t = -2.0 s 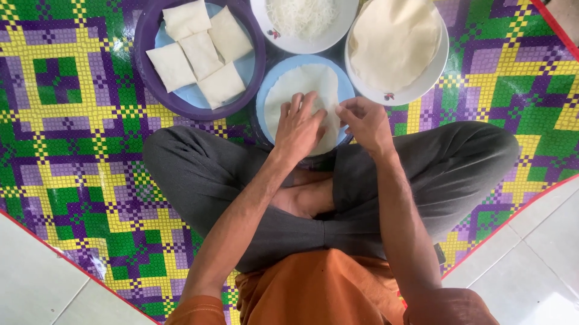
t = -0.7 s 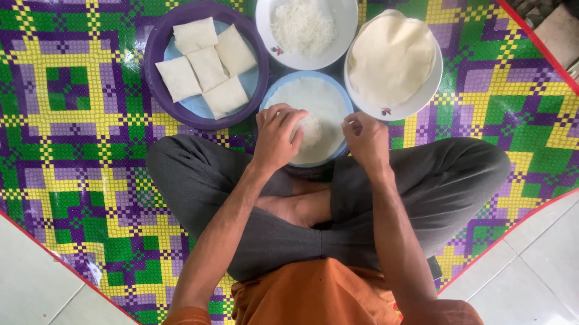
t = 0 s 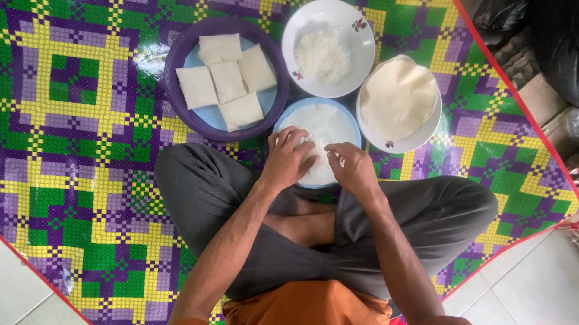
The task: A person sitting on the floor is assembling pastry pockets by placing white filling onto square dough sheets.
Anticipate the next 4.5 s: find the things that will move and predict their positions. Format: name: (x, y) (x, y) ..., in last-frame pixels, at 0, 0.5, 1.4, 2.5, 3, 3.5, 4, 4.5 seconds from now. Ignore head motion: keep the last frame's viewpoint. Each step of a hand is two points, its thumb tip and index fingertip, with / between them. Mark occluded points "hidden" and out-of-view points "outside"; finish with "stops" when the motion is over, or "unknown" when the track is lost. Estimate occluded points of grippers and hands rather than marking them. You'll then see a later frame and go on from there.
pinch of white noodle filling: (375, 102) (314, 82) (327, 50) (332, 53) (332, 53) (332, 53) (332, 53) (334, 49)
left hand: (315, 155)/(313, 149) (318, 152)/(316, 148) (320, 80)/(323, 77) (336, 44)/(340, 37) (332, 51)/(336, 42) (322, 51)/(322, 45) (312, 68)/(314, 58) (325, 49)/(321, 47)
right hand: (333, 154)/(327, 146) (339, 126)/(333, 121) (376, 36)/(370, 27) (336, 51)/(331, 43) (341, 52)/(340, 46) (342, 65)/(338, 58) (348, 47)/(344, 44) (350, 46)/(346, 41)

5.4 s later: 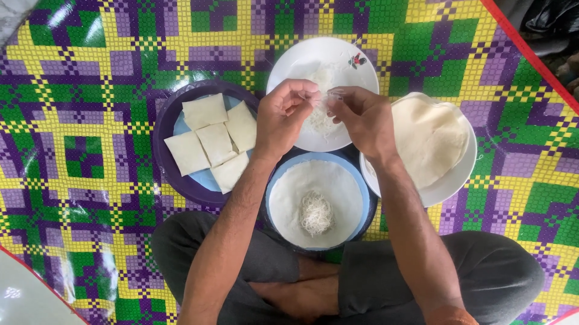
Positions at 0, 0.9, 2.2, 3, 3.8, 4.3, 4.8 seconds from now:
pinch of white noodle filling: (324, 97) (355, 89) (322, 249) (304, 211) (311, 199) hidden hidden
left hand: (313, 103)/(316, 88) (311, 100)/(309, 90) (293, 216)/(300, 207) (300, 201)/(304, 195) (301, 204)/(307, 198) (302, 203)/(311, 195) (311, 205)/(309, 203)
right hand: (332, 100)/(329, 101) (361, 91)/(354, 86) (329, 247)/(314, 240) (311, 205)/(304, 199) (318, 201)/(315, 190) (327, 218)/(315, 210) (314, 195)/(314, 188)

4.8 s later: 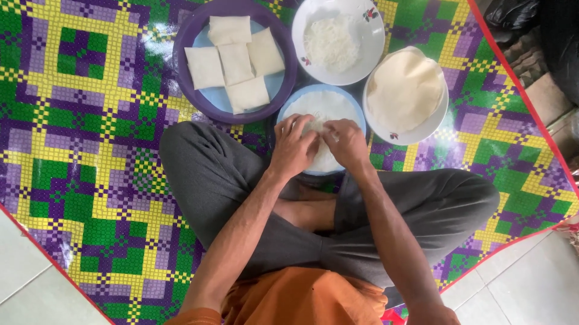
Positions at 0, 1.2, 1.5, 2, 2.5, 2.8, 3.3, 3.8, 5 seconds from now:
left hand: (318, 141)/(318, 138) (319, 130)/(313, 131) (320, 134)/(317, 131) (315, 137)/(315, 132) (308, 134)/(316, 121) (305, 134)/(312, 122) (311, 137)/(318, 127) (306, 135)/(310, 126) (317, 136)/(317, 137)
right hand: (325, 129)/(325, 123) (336, 128)/(335, 124) (331, 135)/(329, 122) (334, 125)/(331, 120) (327, 122)/(318, 119) (343, 133)/(337, 126) (321, 131)/(327, 125) (344, 135)/(341, 131) (340, 142)/(338, 137)

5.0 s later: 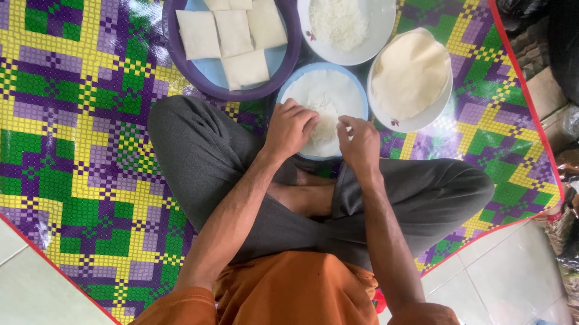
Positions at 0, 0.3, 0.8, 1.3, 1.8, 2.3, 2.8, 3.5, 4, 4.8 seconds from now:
left hand: (319, 117)/(318, 118) (311, 115)/(313, 111) (316, 118)/(318, 114) (310, 130)/(319, 115) (311, 130)/(321, 114) (313, 125)/(322, 111) (314, 122)/(318, 112) (315, 120)/(321, 118) (311, 120)/(319, 111) (315, 121)/(320, 113)
right hand: (342, 123)/(340, 118) (336, 130)/(336, 123) (328, 122)/(324, 115) (335, 125)/(337, 114) (333, 133)/(331, 122) (332, 123)/(327, 113) (331, 113)/(325, 104) (339, 121)/(325, 118) (334, 128)/(326, 123) (353, 85)/(347, 80)

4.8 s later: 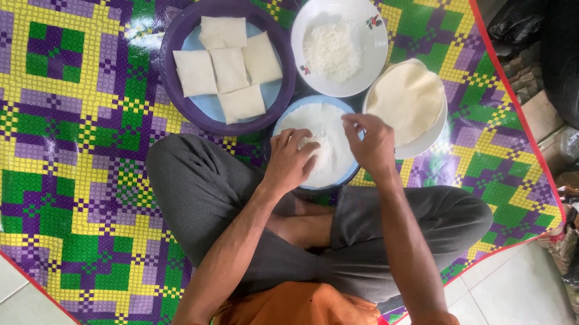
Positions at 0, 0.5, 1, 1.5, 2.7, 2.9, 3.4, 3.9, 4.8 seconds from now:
pinch of white noodle filling: hidden (342, 64) (364, 55) (361, 63) (352, 61) (366, 59) (364, 58) (350, 61) (345, 64)
left hand: (315, 154)/(319, 147) (316, 147)/(320, 143) (325, 152)/(329, 147) (331, 84)/(333, 84) (341, 60)/(344, 56) (341, 62)/(340, 56) (352, 60)/(347, 58) (342, 57)/(346, 51) (347, 66)/(351, 55)
right hand: (351, 120)/(345, 115) (343, 62)/(345, 60) (368, 53)/(364, 49) (363, 62)/(358, 60) (356, 64)/(354, 63) (363, 63)/(361, 60) (373, 61)/(370, 54) (362, 70)/(357, 60) (351, 66)/(348, 64)

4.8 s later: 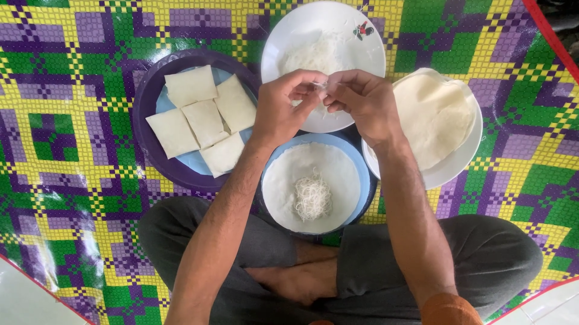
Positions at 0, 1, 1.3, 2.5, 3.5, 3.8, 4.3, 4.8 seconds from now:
pinch of white noodle filling: (323, 88) (323, 124) (323, 189) (312, 191) hidden hidden hidden hidden
left hand: (323, 94)/(326, 79) (293, 195)/(307, 182) (289, 193)/(300, 183) (291, 189)/(295, 185) (294, 191)/(297, 181) (291, 195)/(298, 190) (290, 204)/(292, 201) (289, 201)/(293, 196)
right hand: (333, 88)/(328, 85) (332, 123)/(321, 112) (348, 195)/(318, 179) (319, 193)/(315, 187) (312, 195)/(306, 185) (311, 199)/(306, 191) (309, 204)/(305, 197) (320, 113)/(316, 107)

